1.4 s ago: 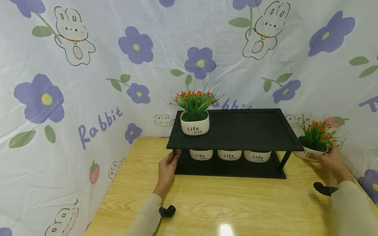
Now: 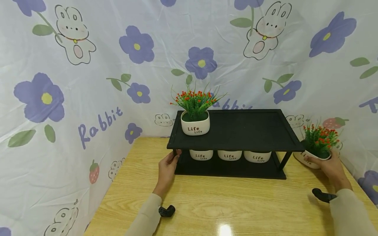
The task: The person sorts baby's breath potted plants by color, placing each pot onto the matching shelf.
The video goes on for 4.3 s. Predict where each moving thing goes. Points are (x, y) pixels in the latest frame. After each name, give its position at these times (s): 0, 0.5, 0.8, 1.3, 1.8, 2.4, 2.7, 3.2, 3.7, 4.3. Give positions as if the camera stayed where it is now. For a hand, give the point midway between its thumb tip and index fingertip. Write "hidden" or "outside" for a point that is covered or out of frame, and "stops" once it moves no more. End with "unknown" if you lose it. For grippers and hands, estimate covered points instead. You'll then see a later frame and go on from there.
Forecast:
white pot with orange-red flowers: (315, 151) (319, 141) (322, 135) (325, 122) (322, 116) (307, 109) (297, 107) (281, 106) (268, 109) (259, 115)
right hand: (311, 148) (314, 142) (319, 135) (324, 124) (323, 117) (307, 110) (296, 108) (277, 106) (263, 108) (258, 114)

